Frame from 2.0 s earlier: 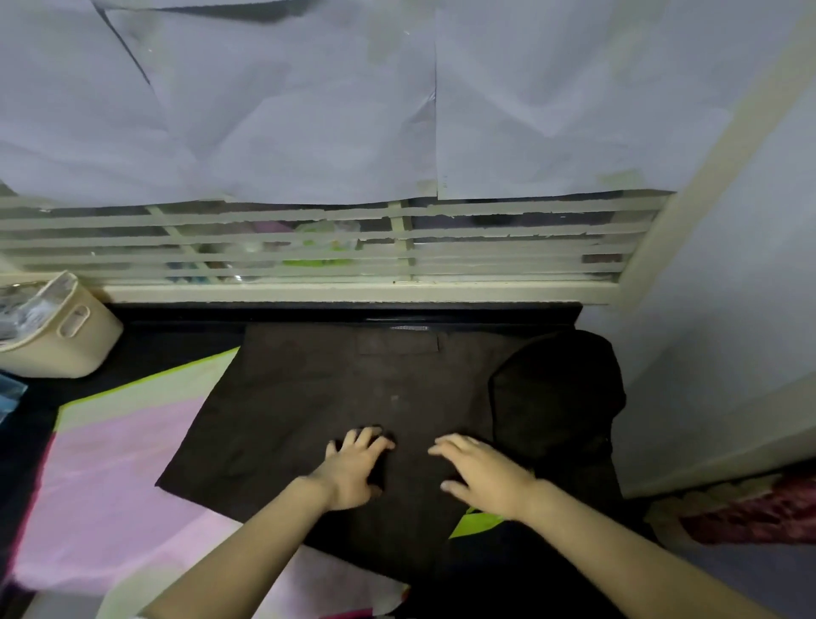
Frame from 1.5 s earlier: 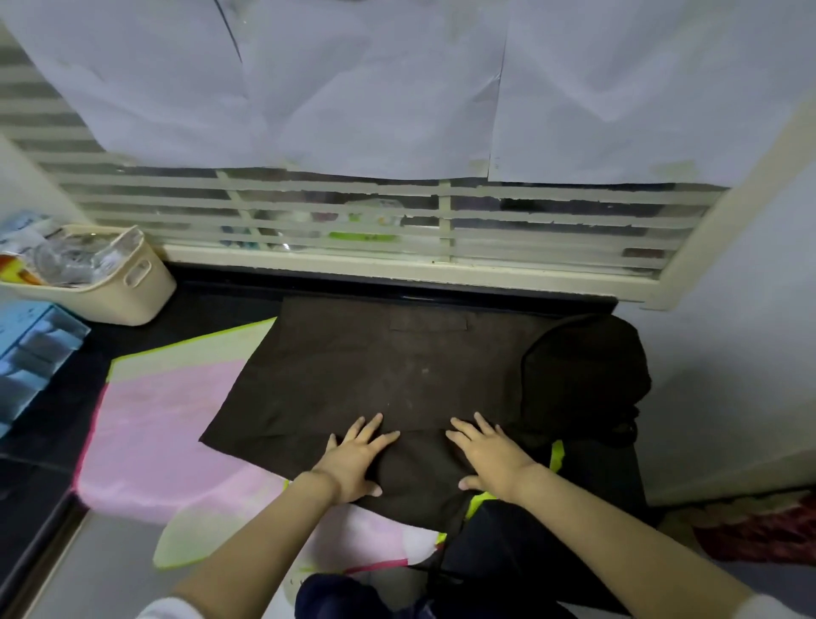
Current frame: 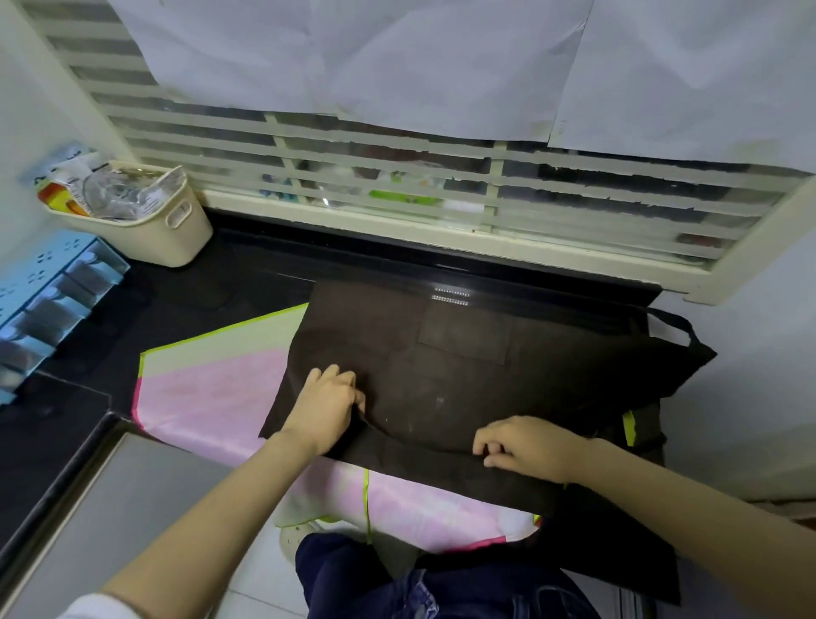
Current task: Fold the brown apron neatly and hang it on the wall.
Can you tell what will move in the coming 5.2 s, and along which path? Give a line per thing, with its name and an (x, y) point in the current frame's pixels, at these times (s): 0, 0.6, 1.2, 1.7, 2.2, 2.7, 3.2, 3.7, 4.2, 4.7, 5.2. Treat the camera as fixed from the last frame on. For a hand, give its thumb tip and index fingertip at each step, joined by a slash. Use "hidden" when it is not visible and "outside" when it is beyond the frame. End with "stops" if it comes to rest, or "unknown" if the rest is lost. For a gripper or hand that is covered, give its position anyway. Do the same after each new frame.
brown apron: (465, 383) (462, 394) (459, 389) (453, 386) (450, 361) (453, 359) (396, 343) (357, 335) (373, 349) (390, 343) (390, 348)
left hand: (327, 424)/(352, 428) (304, 429)/(302, 409) (271, 437)/(259, 397) (342, 430)/(348, 394) (341, 384)/(344, 358) (318, 335)/(306, 342) (264, 303)/(245, 302) (267, 325)/(272, 298) (308, 361)/(307, 328) (395, 398)/(412, 369) (395, 404)/(412, 370)
right hand: (480, 458)/(471, 451) (442, 437)/(425, 408) (429, 450)/(413, 407) (434, 414)/(436, 370) (446, 371)/(441, 329) (410, 333)/(418, 309) (356, 332)/(359, 299) (320, 340)/(304, 306) (441, 345)/(446, 314) (425, 434)/(440, 420) (433, 468)/(440, 459)

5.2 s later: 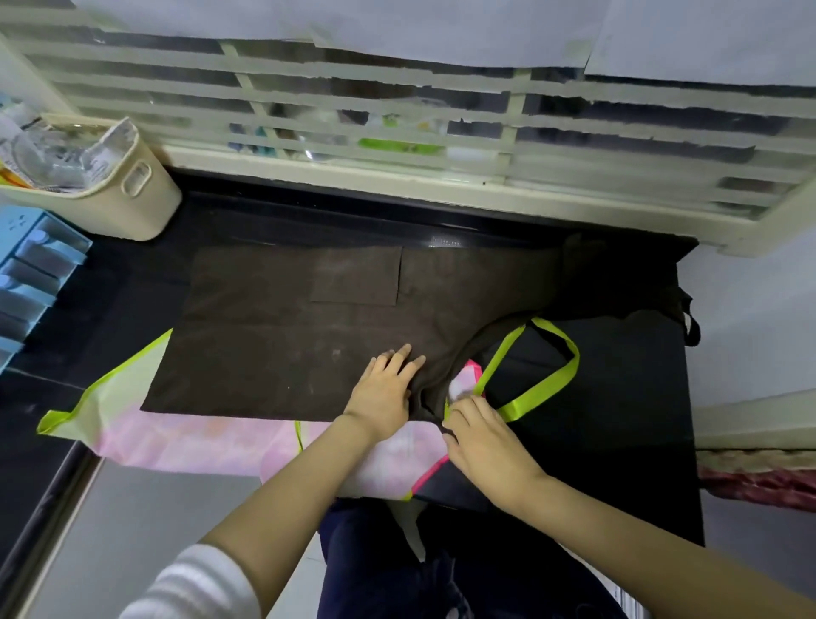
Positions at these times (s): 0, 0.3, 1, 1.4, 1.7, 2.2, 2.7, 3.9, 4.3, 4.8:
brown apron: (395, 325) (401, 326) (402, 324) (390, 318) (386, 325) (381, 333) (380, 334) (414, 320) (426, 315) (426, 315)
left hand: (405, 385)/(421, 348) (408, 385)/(420, 346) (415, 362)/(424, 338) (485, 301)/(504, 272) (487, 315)/(503, 288) (494, 316)/(501, 299) (505, 319)/(513, 291) (478, 255)/(480, 244) (432, 313)/(449, 297) (393, 416)/(399, 358)
right hand: (451, 453)/(457, 444) (463, 444)/(477, 437) (552, 377)/(544, 356) (577, 289)/(539, 258) (629, 276)/(623, 262) (641, 313)/(630, 296) (599, 276)/(611, 282) (619, 266)/(605, 245) (452, 371)/(437, 352) (468, 404)/(429, 363)

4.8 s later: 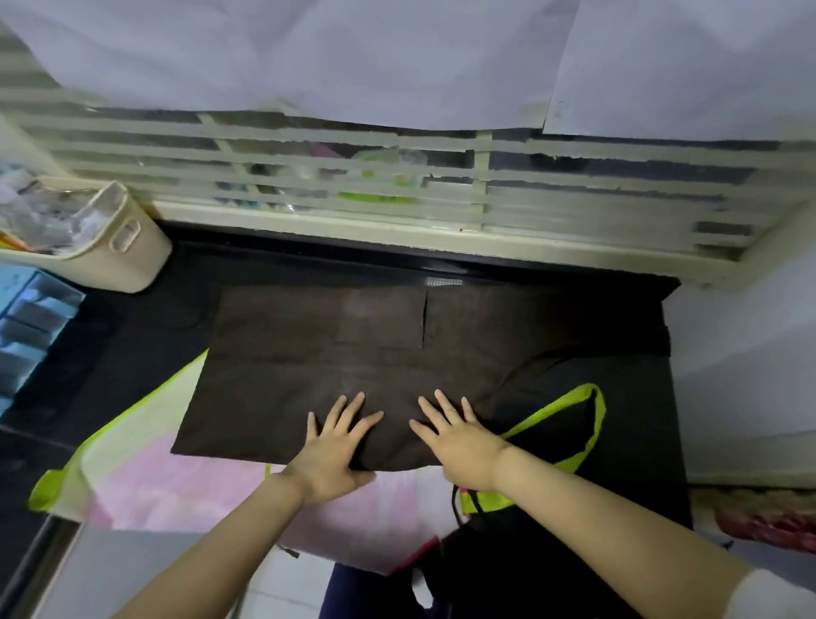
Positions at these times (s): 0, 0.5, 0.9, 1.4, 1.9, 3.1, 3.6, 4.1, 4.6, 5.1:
brown apron: (408, 364) (405, 362) (390, 375) (391, 347) (398, 325) stops
pink and green apron: (249, 491) (249, 491) (249, 491) (249, 491) (249, 491) (266, 455) (243, 462) (182, 369) (173, 393) (178, 373)
left hand: (375, 471)/(382, 408) (336, 441)/(361, 406) (324, 427)/(316, 437) (328, 337)/(332, 334) (330, 302)/(330, 300) (337, 405)/(330, 378) (249, 391)/(261, 377) (184, 250)/(180, 239) (272, 359)/(236, 335) (211, 321)/(216, 296)
right hand: (452, 457)/(412, 412) (462, 446)/(439, 416) (488, 417)/(479, 416) (466, 337)/(459, 320) (459, 317)/(455, 301) (380, 379)/(373, 344) (387, 369)/(372, 331) (373, 351)/(366, 331) (352, 356)/(358, 318) (369, 371)/(361, 325)

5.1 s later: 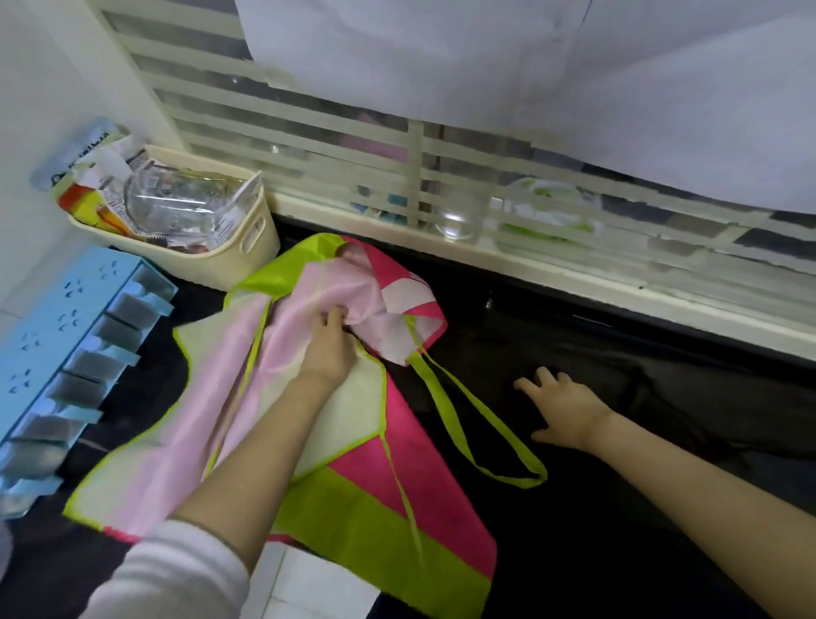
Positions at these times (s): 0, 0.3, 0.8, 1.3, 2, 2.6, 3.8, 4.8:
brown apron: (612, 402) (612, 402) (620, 420) (700, 478) (773, 522) (748, 544) (618, 536) (629, 522)
pink and green apron: (300, 402) (299, 411) (289, 420) (313, 427) (282, 416) stops
left hand: (341, 346)/(343, 316) (369, 393)/(386, 350) (404, 425)/(414, 385) (556, 452)/(550, 434) (546, 501)/(544, 464) (534, 496)/(507, 479) (416, 454)/(429, 396) (404, 408)/(402, 375)
right hand: (526, 430)/(508, 372) (522, 436)/(506, 384) (574, 437)/(542, 410) (638, 514)/(627, 480) (659, 523)/(634, 478) (671, 540)/(642, 495) (530, 460)/(526, 425) (533, 433)/(542, 424)

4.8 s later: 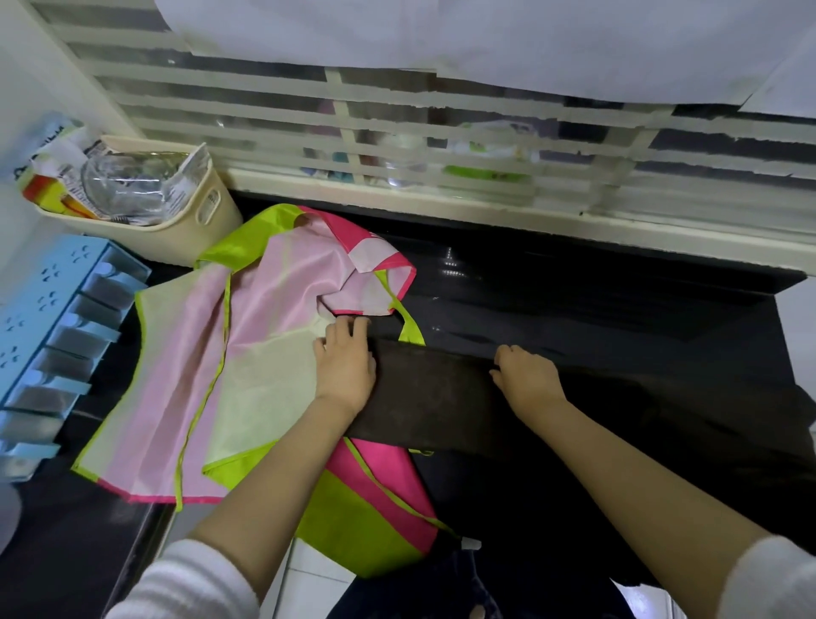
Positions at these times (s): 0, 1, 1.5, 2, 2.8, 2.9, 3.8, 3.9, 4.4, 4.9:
brown apron: (561, 415) (488, 428) (556, 402) (558, 392) (564, 390) (564, 387) (560, 394) (557, 394) (542, 391) (545, 398)
left hand: (364, 351)/(361, 321) (288, 327)/(271, 330) (460, 324)/(451, 319) (477, 349)/(471, 348) (474, 369)/(470, 363) (474, 370)/(469, 364) (491, 381)/(488, 377) (491, 379)/(487, 375) (498, 386)/(492, 378) (499, 403)/(498, 385)
right hand: (491, 362)/(500, 355) (401, 445)/(394, 396) (523, 390)/(545, 347) (534, 363)/(534, 329) (541, 256)/(556, 275) (529, 238)/(542, 259) (505, 404)/(515, 422) (505, 401)/(523, 419) (567, 470)/(557, 474) (505, 398)/(519, 381)

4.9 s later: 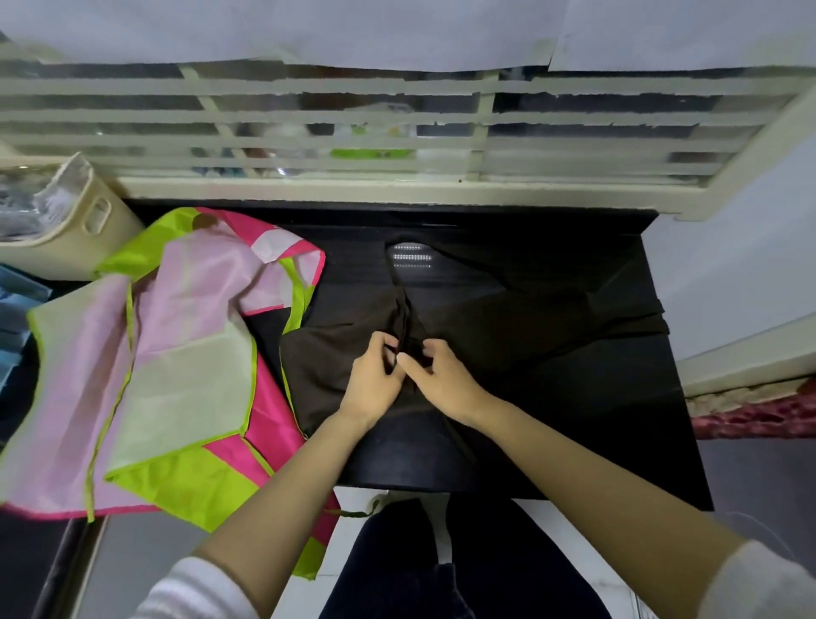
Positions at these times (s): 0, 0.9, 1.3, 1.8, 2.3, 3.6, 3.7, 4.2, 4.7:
brown apron: (440, 351) (473, 332) (475, 339) (422, 357) (416, 353) (443, 367) (445, 367) (452, 363) (459, 360)
left hand: (401, 362)/(397, 346) (390, 378)/(366, 351) (387, 354)/(397, 338) (340, 385)/(318, 380) (296, 398)/(300, 350) (428, 394)/(424, 354) (429, 394)/(424, 355) (386, 353)/(382, 313) (382, 376)/(376, 374)
right hand: (398, 355)/(419, 340) (517, 313)/(514, 300) (526, 361)/(526, 352) (489, 366)/(488, 362) (501, 344)/(508, 350) (540, 367)/(548, 327) (512, 366)/(502, 308) (490, 358)/(478, 315) (516, 339)/(474, 299)

